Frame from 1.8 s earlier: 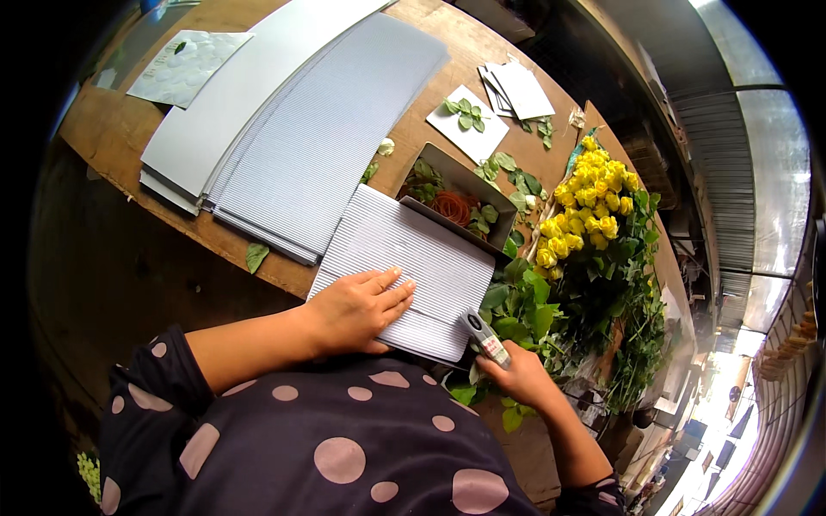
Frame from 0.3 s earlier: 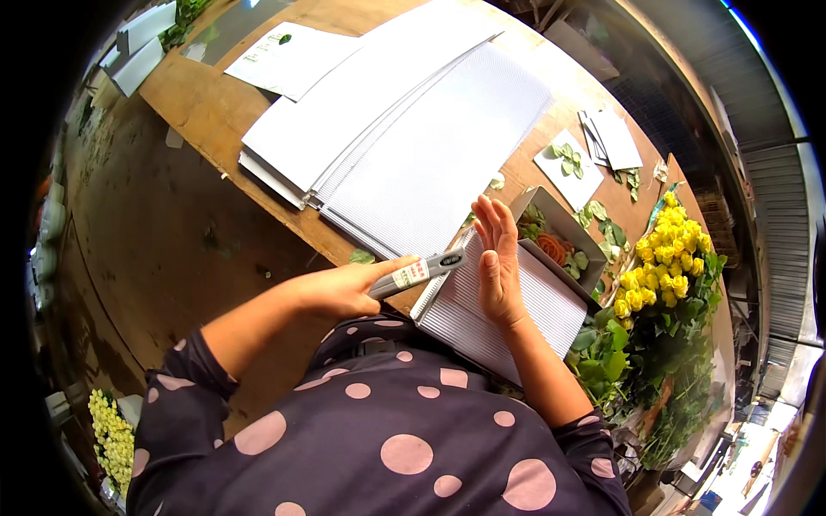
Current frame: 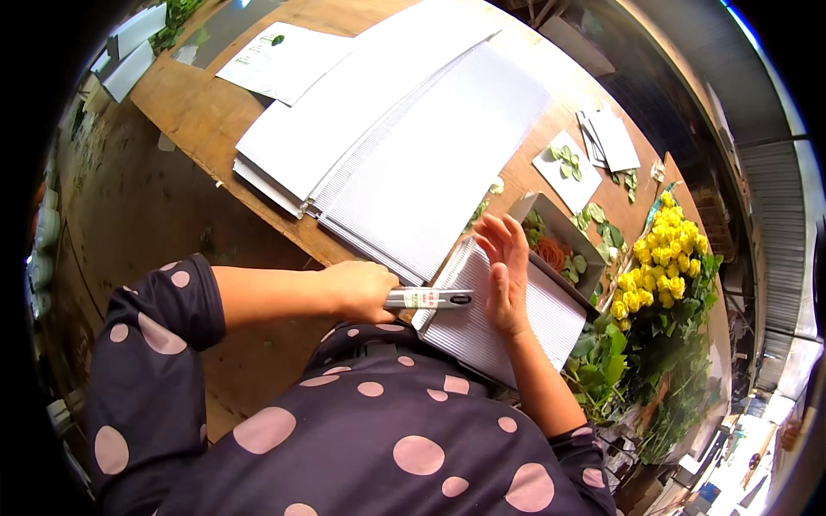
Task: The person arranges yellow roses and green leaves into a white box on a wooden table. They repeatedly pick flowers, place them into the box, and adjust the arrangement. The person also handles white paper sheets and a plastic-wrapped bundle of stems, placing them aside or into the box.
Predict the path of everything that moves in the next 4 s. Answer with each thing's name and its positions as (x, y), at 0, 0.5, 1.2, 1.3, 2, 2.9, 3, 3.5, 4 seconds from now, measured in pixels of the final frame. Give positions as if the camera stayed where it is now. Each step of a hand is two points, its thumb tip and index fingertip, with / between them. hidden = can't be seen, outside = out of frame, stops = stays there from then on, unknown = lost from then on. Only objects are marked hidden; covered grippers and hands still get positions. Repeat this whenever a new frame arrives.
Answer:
grey plier stapler: (423, 299) (421, 251) (439, 251) (443, 249) (398, 333) (597, 384) (590, 397) (547, 373) (589, 392)
rose bouquet wrapped in white corrugated paper: (542, 325) (529, 318) (518, 325) (516, 326) (541, 326) (566, 364) (548, 354) (527, 337) (549, 362)
left hand: (386, 316)/(381, 301) (424, 252)/(420, 267) (458, 252)/(447, 264) (442, 256)/(447, 256) (378, 332)/(411, 334) (559, 338)/(567, 296) (565, 302)/(562, 272) (550, 281)/(530, 262) (539, 272)/(532, 258)
right hand: (499, 266)/(503, 215) (489, 226)/(494, 241) (491, 227)/(496, 246) (492, 226)/(495, 246) (490, 217)/(491, 240) (570, 400)/(563, 378) (566, 414)/(556, 405) (530, 402)/(517, 393) (585, 427)/(591, 407)

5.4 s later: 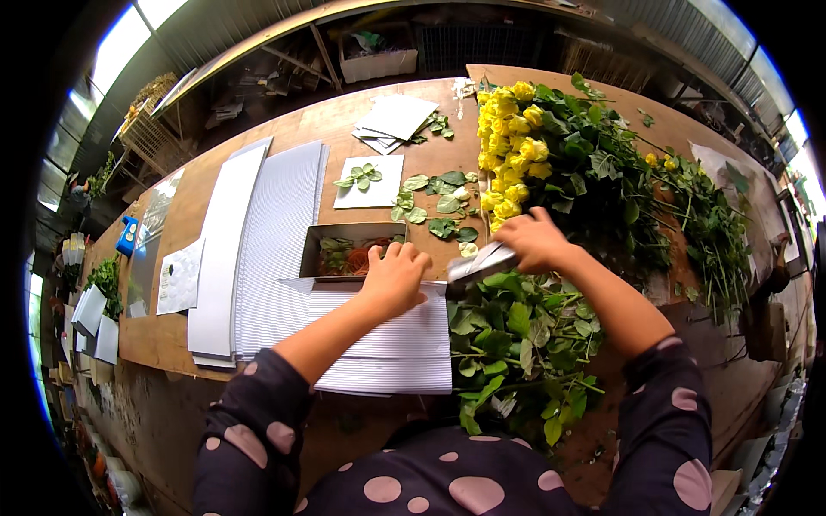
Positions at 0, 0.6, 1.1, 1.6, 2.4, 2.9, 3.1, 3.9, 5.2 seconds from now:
grey plier stapler: (484, 262) (476, 379) (469, 387) (495, 305) (459, 294) (429, 234) (427, 236) (447, 237) (447, 237)
rose bouquet wrapped in white corrugated paper: (426, 338) (422, 322) (428, 321) (424, 335) (421, 345) (421, 352) (421, 352) (421, 352) (416, 336)
left hand: (423, 297)/(426, 266) (427, 370)/(426, 371) (433, 371)/(429, 373) (412, 298)/(403, 284) (419, 288)/(416, 287) (354, 254)/(354, 257) (343, 251)/(341, 255) (513, 358)/(535, 316) (486, 354)/(534, 293)
right hand: (519, 263)/(498, 243) (463, 410)/(462, 411) (451, 412)/(463, 416) (524, 333)/(513, 296) (492, 294)/(471, 270) (430, 253)/(452, 234) (430, 256)/(446, 234) (502, 431)/(488, 442) (526, 347)/(524, 349)

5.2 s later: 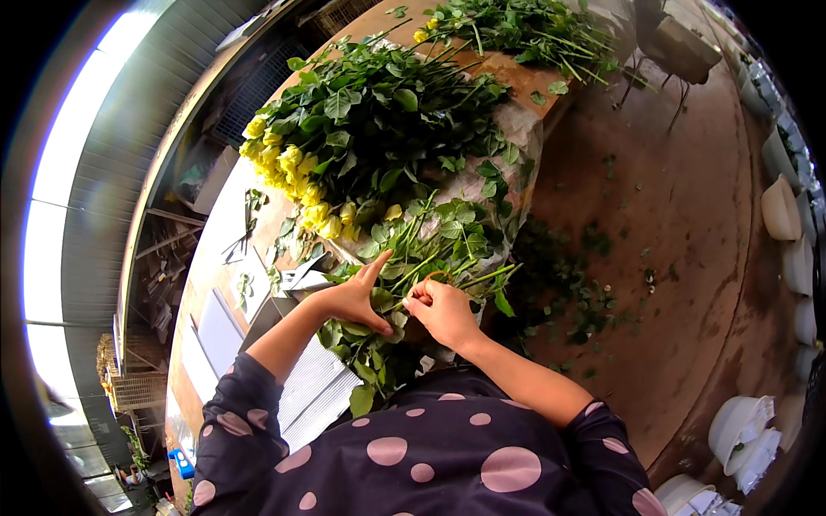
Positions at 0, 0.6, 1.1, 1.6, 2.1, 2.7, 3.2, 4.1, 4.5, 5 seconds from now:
rose bouquet wrapped in white corrugated paper: (346, 361) (357, 358) (354, 361) (355, 361) (362, 367) (333, 363) (338, 364) (333, 357) (330, 352) (339, 352)
orange rubber band: (421, 289) (404, 291) (423, 283) (398, 308) (388, 286) (356, 267) hidden hidden hidden hidden
left hand: (386, 333)/(386, 250) (389, 322)/(389, 249) (389, 325)/(389, 250) (399, 326)/(389, 249) (400, 316)/(391, 274) (380, 324)/(368, 290) (319, 347)/(294, 312) (387, 317)/(353, 272) (402, 313)/(357, 261) (390, 288)/(375, 268)
right hand: (406, 301)/(414, 301) (397, 310)/(408, 315) (433, 291)/(444, 309) (385, 331)/(402, 342) (359, 278)/(351, 266) (359, 237)/(350, 243) (389, 242)/(374, 245) (441, 314)/(431, 296) (438, 293)/(426, 295) (363, 333)/(368, 318)

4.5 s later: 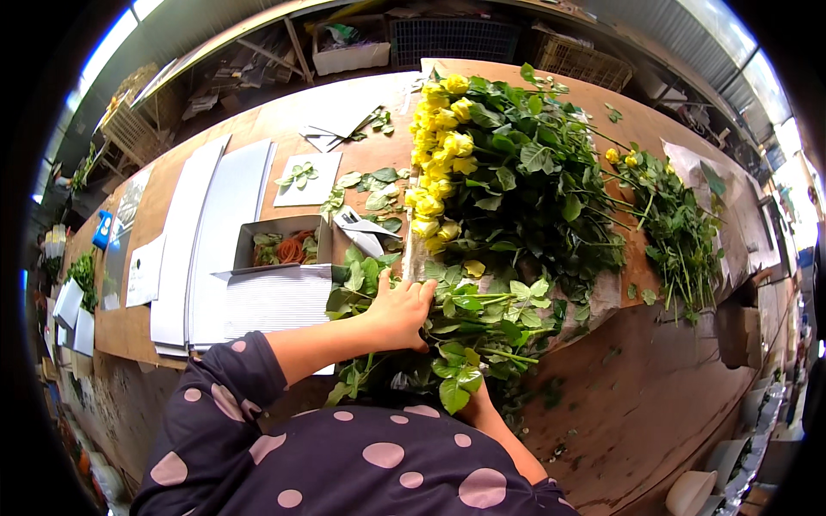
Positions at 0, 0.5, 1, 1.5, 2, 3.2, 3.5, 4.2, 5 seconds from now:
rose bouquet wrapped in white corrugated paper: (329, 312) (332, 316) (323, 316) (318, 315) (333, 313) (336, 321) (344, 321) (336, 294) (284, 314)
left hand: (422, 350)/(427, 280) (428, 321)/(430, 294) (415, 351)/(430, 299) (410, 340)/(425, 303) (432, 321)/(439, 302) (426, 325)/(433, 309) (440, 324)/(439, 306) (447, 278)/(434, 212) (257, 244)/(262, 258)
right hand: (456, 360)/(444, 350) (400, 357)/(420, 355) (399, 188)/(412, 172) (420, 375)/(429, 377) (390, 378)/(404, 374) (507, 332)/(509, 331) (445, 314)/(448, 309) (350, 264)/(348, 259) (256, 303)/(265, 298)

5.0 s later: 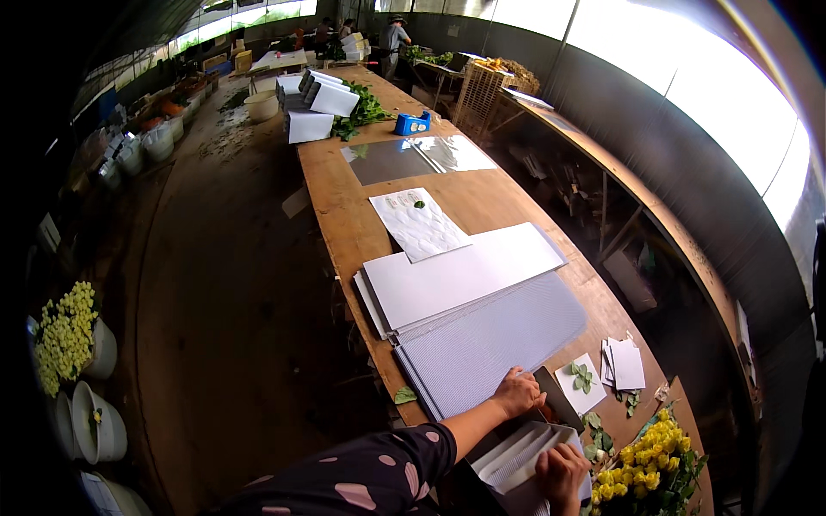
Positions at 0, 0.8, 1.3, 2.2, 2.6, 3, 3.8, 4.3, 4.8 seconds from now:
rose bouquet wrapped in white corrugated paper: (532, 475) outside (583, 424) (363, 223) stops
long white paper sheet: (465, 271) (465, 271) (465, 271) (465, 271) (465, 271) (466, 275) (495, 255) (489, 390) (487, 373)
square white card: (581, 384) (581, 384) (581, 384) (581, 384) (581, 384) (575, 391) (633, 412) (497, 334) (490, 323)
left hand: (545, 397)/(530, 401) outside (474, 391)/(496, 445) (340, 211)/(349, 200) (379, 344)/(400, 304) (362, 319)/(386, 293) (438, 279)/(435, 276) (451, 314)/(446, 336) (473, 320)/(478, 330)

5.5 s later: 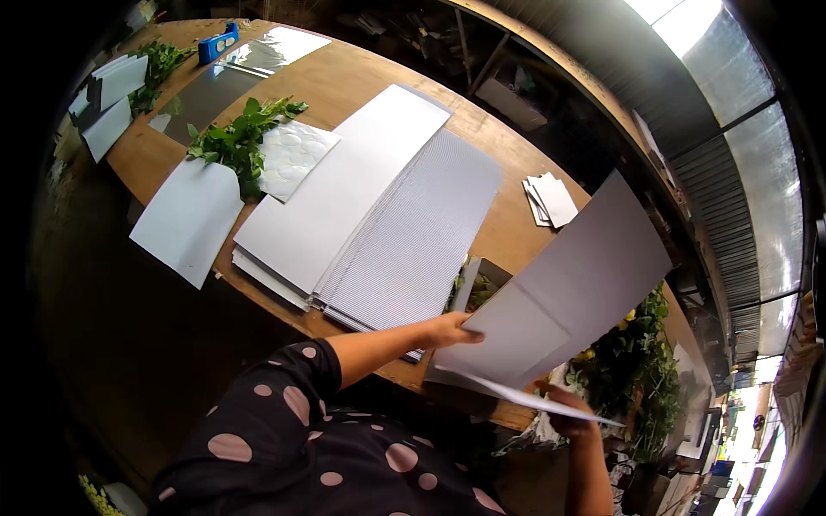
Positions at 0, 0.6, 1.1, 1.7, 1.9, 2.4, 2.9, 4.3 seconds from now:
long white paper sheet: (536, 333) (466, 342) (478, 350) (472, 362) (480, 360) (487, 372) (481, 374) (505, 353)
square white card: (514, 333) (475, 340) (450, 344) (453, 364) (468, 368) stops
left hand: (486, 336)/(488, 331) (408, 348)/(402, 343) (427, 360)/(408, 350) (435, 380)/(424, 364) (454, 366)/(468, 336) (511, 337)/(506, 333) (511, 334)/(512, 329) (483, 419)/(504, 415)
right hand: (560, 388)/(549, 378) (476, 362)/(468, 343) (468, 410)/(468, 402) (488, 399)/(477, 413) (471, 371)/(463, 376) (536, 351)/(526, 353) (531, 328)/(549, 314) (532, 432)/(532, 431)

